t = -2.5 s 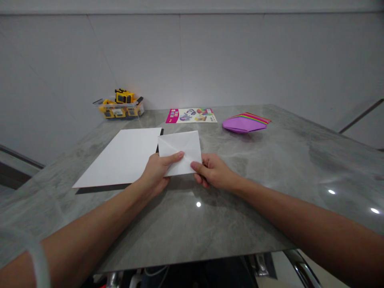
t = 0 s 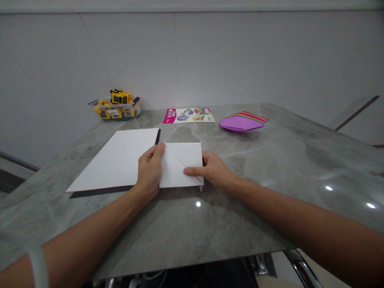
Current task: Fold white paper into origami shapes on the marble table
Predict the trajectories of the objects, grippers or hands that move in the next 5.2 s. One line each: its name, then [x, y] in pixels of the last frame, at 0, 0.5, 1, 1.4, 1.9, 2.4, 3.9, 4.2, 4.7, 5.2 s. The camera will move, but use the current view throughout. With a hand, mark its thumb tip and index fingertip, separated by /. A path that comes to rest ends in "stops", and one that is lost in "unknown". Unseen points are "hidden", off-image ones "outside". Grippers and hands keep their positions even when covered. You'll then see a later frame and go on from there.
folded white paper: [181, 165] [184, 163] [181, 168] [181, 171] [183, 167] [189, 160] [179, 166] [184, 155] [182, 165] [182, 166]
left hand: [166, 145]/[167, 153] [169, 146]/[174, 144] [167, 147]/[173, 143] [167, 144]/[170, 145] unknown
right hand: [184, 172]/[183, 158] [188, 169]/[185, 154] [187, 175]/[180, 158] [189, 177]/[176, 161] [188, 172]/[184, 157] [189, 165]/[191, 152] [185, 166]/[187, 176] [196, 155]/[196, 161] [197, 170]/[180, 164] [191, 172]/[184, 169]

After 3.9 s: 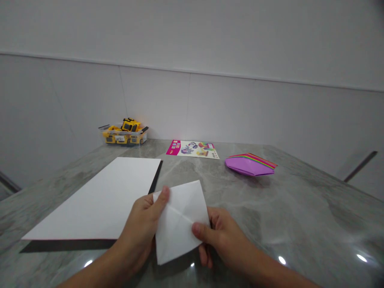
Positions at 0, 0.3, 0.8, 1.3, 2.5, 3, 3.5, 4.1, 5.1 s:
folded white paper: [181, 221] [188, 204] [184, 218] [184, 220] [188, 224] [182, 233] [189, 234] [192, 240] [198, 247]
left hand: [173, 189]/[179, 206] [159, 179]/[177, 191] [184, 205]/[188, 198] [190, 213]/[191, 202] [196, 220]/[190, 224] [190, 210]/[188, 227] [192, 216]/[189, 239] [196, 226]/[192, 249] [199, 231]/[212, 254]
right hand: [189, 225]/[189, 236] [203, 205]/[202, 214] [203, 228]/[183, 217] [196, 232]/[187, 226] [195, 221]/[197, 238] [197, 215]/[200, 224] [194, 212]/[194, 218] [205, 199]/[205, 221] [213, 198]/[215, 237]

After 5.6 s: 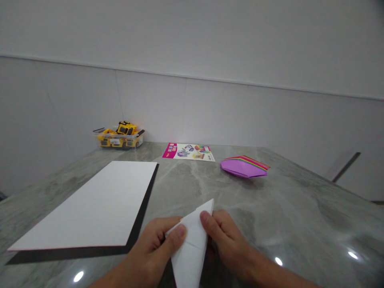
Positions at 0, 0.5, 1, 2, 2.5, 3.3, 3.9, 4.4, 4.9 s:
folded white paper: [191, 244] [190, 239] [191, 231] [182, 209] [183, 205] [179, 198] [188, 215] [194, 233] [197, 252]
left hand: [189, 230]/[202, 247] [188, 223]/[204, 244] [185, 223]/[188, 257] [175, 207]/[181, 231] [179, 204]/[175, 231] [174, 200]/[166, 225] [182, 207]/[174, 232] [188, 222]/[188, 254] [194, 242]/[188, 287]
right hand: [203, 209]/[204, 245] [196, 220]/[204, 266] [196, 220]/[204, 263] [189, 223]/[203, 265] [192, 226]/[211, 252] [191, 218]/[215, 251] [192, 227]/[207, 272] [198, 221]/[209, 260] [201, 227]/[216, 267]

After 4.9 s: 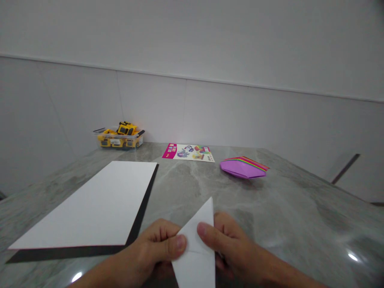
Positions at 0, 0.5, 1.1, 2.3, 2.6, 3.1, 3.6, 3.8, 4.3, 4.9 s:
folded white paper: [196, 250] [195, 253] [196, 256] [184, 225] [179, 220] [174, 210] [176, 213] [190, 243] [189, 247] [187, 227]
left hand: [193, 241]/[187, 286] [194, 244]/[191, 277] [194, 246]/[178, 279] [182, 219]/[181, 238] [178, 214]/[176, 233] [173, 204]/[173, 223] [174, 206]/[173, 228] [189, 226]/[183, 247] [192, 235]/[186, 258] [192, 234]/[195, 200]
right hand: [200, 226]/[215, 266] [200, 211]/[216, 247] [207, 202]/[223, 240] [185, 260]/outside [186, 260]/outside [188, 248]/[202, 273] [183, 252]/[211, 269] [189, 223]/[206, 248] [202, 208]/[213, 252] [188, 224]/[188, 225]

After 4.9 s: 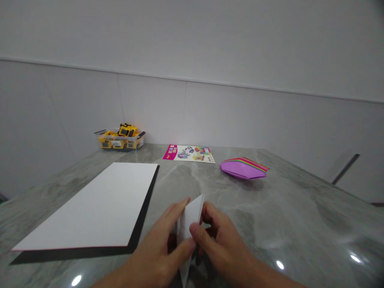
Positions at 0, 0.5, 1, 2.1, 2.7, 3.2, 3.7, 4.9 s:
folded white paper: [189, 228] [185, 228] [187, 232] [185, 220] [185, 221] [187, 234] [191, 232] [189, 237]
left hand: [194, 235]/[196, 200] [200, 266]/[198, 198] [204, 253]/[205, 201] [184, 224]/[186, 192] [173, 225]/[189, 201] [181, 228]/[187, 195] [195, 234]/[200, 212] [192, 232]/[190, 247]
right hand: [190, 225]/[190, 226] [189, 236]/[188, 217] [190, 230]/[185, 213] [194, 214]/[188, 204] [205, 213]/[177, 218] [183, 287]/[177, 213] [190, 261]/[192, 195] [193, 230]/[197, 243]

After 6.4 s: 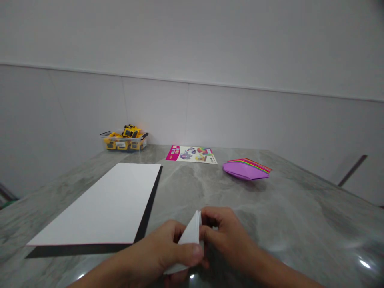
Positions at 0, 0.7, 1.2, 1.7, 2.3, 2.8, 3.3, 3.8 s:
folded white paper: [190, 239] [199, 241] [196, 223] [194, 228] [194, 227] [192, 221] [198, 225] [194, 220]
left hand: [203, 255]/[204, 265] [202, 246]/[208, 231] [194, 221]/[195, 205] [188, 220]/[195, 210] [189, 217]/[192, 207] [186, 209]/[190, 207] [192, 216]/[197, 206] [193, 221]/[195, 215]
right hand: [197, 231]/[194, 233] [197, 219]/[195, 208] [190, 243]/[187, 205] [189, 245]/[184, 217] [190, 243]/[186, 215] [226, 217]/[227, 228] [236, 213]/[229, 209] [198, 219]/[196, 216]

